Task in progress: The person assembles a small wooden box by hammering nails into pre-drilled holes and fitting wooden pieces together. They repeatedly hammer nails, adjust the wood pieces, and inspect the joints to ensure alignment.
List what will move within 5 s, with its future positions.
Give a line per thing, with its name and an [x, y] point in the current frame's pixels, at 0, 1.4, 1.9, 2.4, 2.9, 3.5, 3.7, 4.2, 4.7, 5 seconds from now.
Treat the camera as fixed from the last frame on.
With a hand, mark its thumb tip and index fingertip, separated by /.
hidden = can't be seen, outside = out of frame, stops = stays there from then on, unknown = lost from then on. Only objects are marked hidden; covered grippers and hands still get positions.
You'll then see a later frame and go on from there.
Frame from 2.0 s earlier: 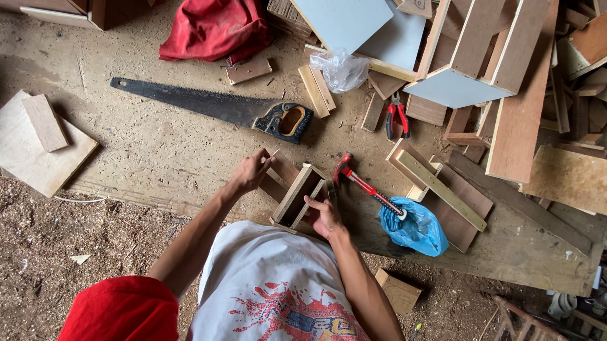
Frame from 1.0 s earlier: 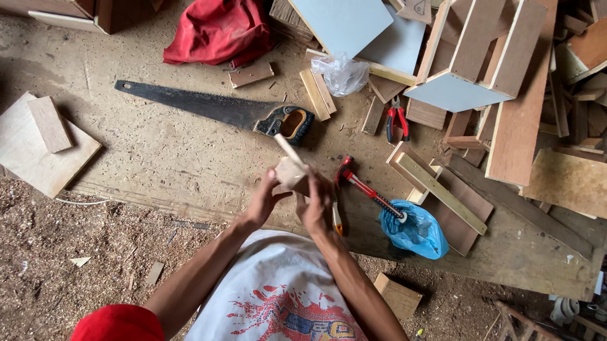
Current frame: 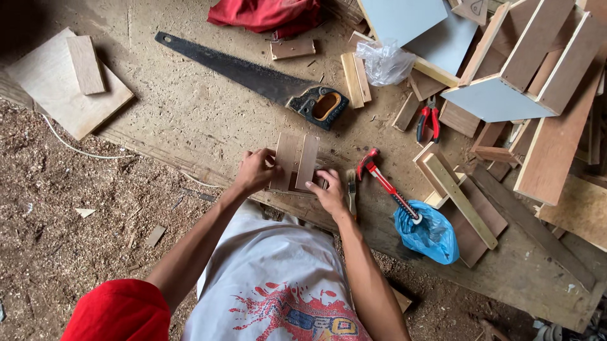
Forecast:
thin plywood slat: [307, 162] [309, 152] [328, 160] [334, 152] stops
left hand: [280, 170]/[275, 160] [278, 167]/[274, 156] [279, 169]/[273, 156] [276, 160]/[269, 153] [281, 139]/[274, 151] [280, 165]/[272, 146] [282, 172]/[270, 132] [284, 181]/[284, 154] [285, 184]/[286, 178] [285, 182]/[287, 177]
right hand: [308, 184]/[319, 174] [312, 163]/[315, 163] [336, 171]/[338, 171] [333, 117]/[341, 115] [319, 80]/[322, 82] [339, 118]/[339, 112] [313, 155]/[312, 148] [290, 178]/[292, 175] [293, 180]/[292, 175] [295, 184]/[295, 174]

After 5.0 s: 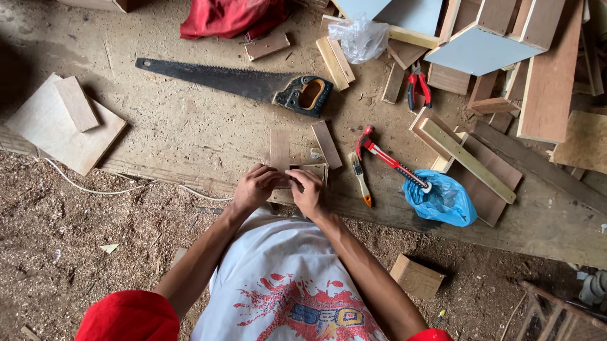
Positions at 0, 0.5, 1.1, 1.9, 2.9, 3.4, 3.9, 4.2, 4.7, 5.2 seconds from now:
small wooden box frame: [299, 181] [295, 183] [296, 181] [296, 179] [296, 175] [291, 175] [297, 174] [297, 171] stops
right hand: [291, 180]/[289, 170] [284, 171]/[292, 161] [288, 173]/[293, 159] [292, 171]/[294, 160] [306, 154]/[301, 153] [288, 168]/[290, 164] [282, 181]/[286, 173] [282, 180]/[288, 176] [284, 175]/[291, 172] [289, 178]/[287, 169]

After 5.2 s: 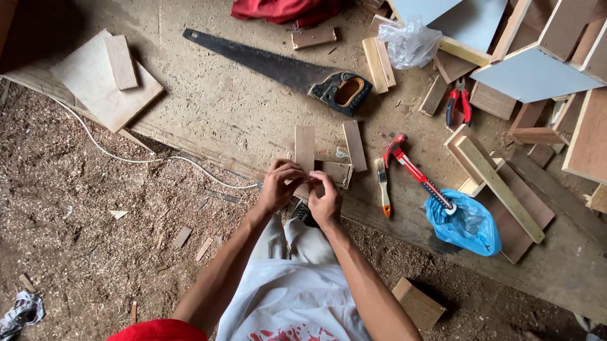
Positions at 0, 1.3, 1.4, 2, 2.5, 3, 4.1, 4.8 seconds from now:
red claw hammer: [417, 173] [417, 173] [420, 167] [365, 186] [334, 193] [333, 193] [339, 193] [329, 199]
left hand: [303, 179]/[304, 174] [301, 175]/[303, 171] [301, 175]/[302, 172] [300, 174]/[302, 169] [298, 173]/[301, 165] [299, 173]/[302, 166] [301, 176]/[302, 169] [294, 176]/[289, 160]
right hand: [313, 181]/[313, 172] [376, 171]/[378, 167] [400, 168]/[410, 160] [362, 192]/[364, 190] [335, 200]/[340, 198] [334, 199]/[339, 197] [336, 205]/[341, 196] [333, 208]/[338, 207]

